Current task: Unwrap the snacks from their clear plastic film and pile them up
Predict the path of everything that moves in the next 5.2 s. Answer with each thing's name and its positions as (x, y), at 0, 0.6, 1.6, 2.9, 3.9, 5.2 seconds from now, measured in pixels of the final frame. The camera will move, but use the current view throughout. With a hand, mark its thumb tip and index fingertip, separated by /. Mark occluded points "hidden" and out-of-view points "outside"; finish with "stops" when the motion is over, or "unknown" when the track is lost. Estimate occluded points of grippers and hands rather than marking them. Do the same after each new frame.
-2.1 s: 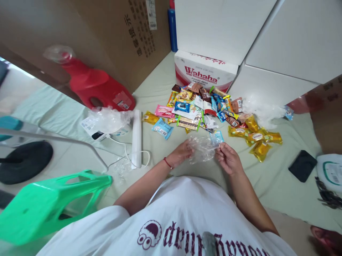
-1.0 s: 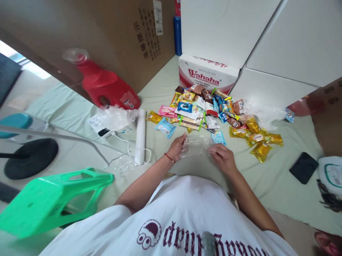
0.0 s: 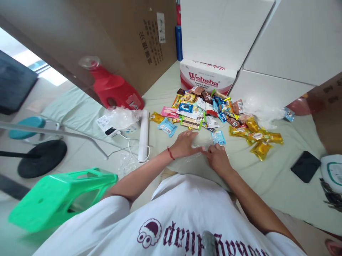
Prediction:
clear plastic film sheet: (202, 144) (213, 154) (202, 155) (217, 156) (215, 159) (210, 158)
left hand: (202, 146)/(197, 138) (193, 136)/(186, 141) (178, 155)/(173, 158) (195, 162)/(201, 150) (198, 149)/(199, 138) (195, 145)/(198, 136)
right hand: (207, 155)/(201, 153) (242, 163)/(238, 167) (210, 133)/(214, 135) (236, 148)/(235, 146) (240, 139)/(239, 140) (221, 131)/(222, 133)

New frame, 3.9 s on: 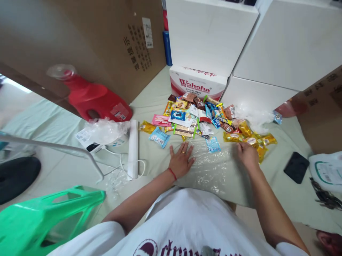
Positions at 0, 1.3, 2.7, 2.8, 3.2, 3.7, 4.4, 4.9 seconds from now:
clear plastic film sheet: (212, 167) (207, 167) (203, 166) (204, 166) (203, 167) (203, 166) (201, 156) (197, 152)
light blue snack packet: (213, 145) (213, 145) (200, 158) (201, 158) (199, 158) (202, 159) stops
left hand: (194, 158)/(194, 147) (190, 154)/(193, 144) (190, 154)/(193, 144) (190, 154)/(192, 144) (191, 154)/(192, 145) (185, 157)/(187, 147) (182, 157)/(178, 162) (168, 146)/(170, 143)
right hand: (235, 144)/(233, 145) (216, 137)/(217, 139) (200, 165)/(200, 150) (200, 164)/(200, 149) (199, 164)/(198, 150) (214, 180)/(208, 170) (222, 162)/(221, 165) (219, 144)/(219, 144)

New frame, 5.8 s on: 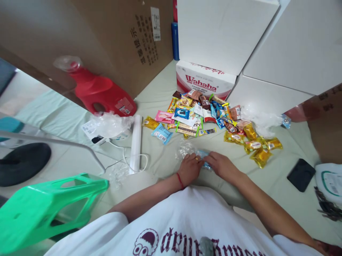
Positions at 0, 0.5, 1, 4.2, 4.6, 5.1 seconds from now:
clear plastic film sheet: (197, 154) (191, 157) (195, 158) (295, 127) stops
light blue snack packet: (204, 159) (200, 159) (200, 159) (295, 127) stops
clear plastic film sheet: hidden hidden hidden hidden (219, 146) (213, 152)
left hand: (200, 164)/(203, 162) (169, 147)/(175, 150) (187, 160)/(182, 163) (173, 167)/(175, 168) (200, 149)/(197, 154) (200, 153)/(195, 153)
right hand: (208, 161)/(204, 162) (198, 164)/(204, 168) (199, 165)/(201, 166) unknown

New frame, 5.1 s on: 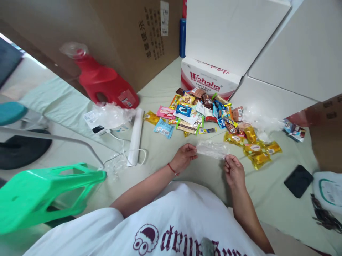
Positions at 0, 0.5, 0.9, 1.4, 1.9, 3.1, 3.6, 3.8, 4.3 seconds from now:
clear plastic film sheet: (212, 150) (199, 153) (196, 149) (208, 151) (209, 153) (206, 153) (205, 156) (208, 165) (205, 175)
left hand: (199, 150)/(193, 150) (195, 151)/(193, 152) (188, 144)/(184, 145) (204, 156)/(202, 154) (198, 153)/(193, 153) (193, 147)/(186, 147) (186, 146)/(181, 145) (186, 166)/(183, 166) (187, 181)/(184, 184)
right hand: (226, 156)/(227, 157) (205, 154)/(202, 152) (208, 164)/(202, 163) (217, 167)/(212, 165) (226, 170)/(223, 168) (226, 147)/(226, 147) (232, 170)/(227, 169) (234, 192)/(226, 187) (209, 171)/(206, 166)

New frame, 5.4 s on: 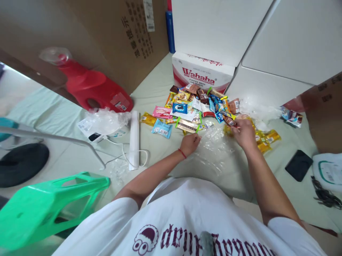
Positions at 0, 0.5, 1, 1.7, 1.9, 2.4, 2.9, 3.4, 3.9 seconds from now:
clear plastic film sheet: (215, 146) (207, 147) (213, 151) (229, 156) (221, 146) (216, 150) (215, 150) (219, 154) (221, 160)
left hand: (202, 138)/(200, 142) (189, 132)/(187, 138) (182, 139)/(181, 143) (219, 144)/(219, 141) (202, 138)/(197, 136) (192, 141)/(188, 144) (177, 148)/(174, 151) (207, 149)/(209, 146) (206, 156)/(207, 144)
right hand: (226, 128)/(227, 127) (210, 167)/(205, 167) (225, 175)/(217, 176) (233, 177)/(228, 180) (241, 171)/(234, 173) (215, 164)/(212, 159) (194, 150)/(198, 139) (195, 170)/(191, 159) (232, 178)/(224, 173)

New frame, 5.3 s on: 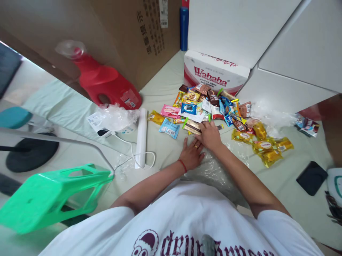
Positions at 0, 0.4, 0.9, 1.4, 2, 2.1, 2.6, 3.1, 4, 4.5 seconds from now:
clear plastic film sheet: (222, 164) (222, 164) (222, 164) (222, 164) (222, 164) (222, 164) (222, 164) (218, 168) (215, 151) (218, 154)
green-ended wafer packet: (194, 127) (197, 122) (197, 126) (218, 140) (215, 154) (215, 154) (213, 157) (216, 158) stops
left hand: (205, 154)/(207, 143) (205, 153)/(206, 142) (205, 153)/(206, 142) (204, 150)/(206, 141) (203, 148)/(205, 138) (203, 148)/(205, 138) (201, 147)/(203, 138) (182, 182)/(192, 176) (184, 137)/(184, 134) (209, 160)/(214, 155)
right hand: (197, 135)/(199, 127) (201, 125)/(199, 113) (202, 123)/(196, 121) (223, 148)/(216, 133) (215, 160)/(215, 150) (216, 160)/(216, 151) (213, 164)/(213, 153) (228, 200)/(223, 190) (238, 148)/(237, 148) (222, 143)/(219, 144)

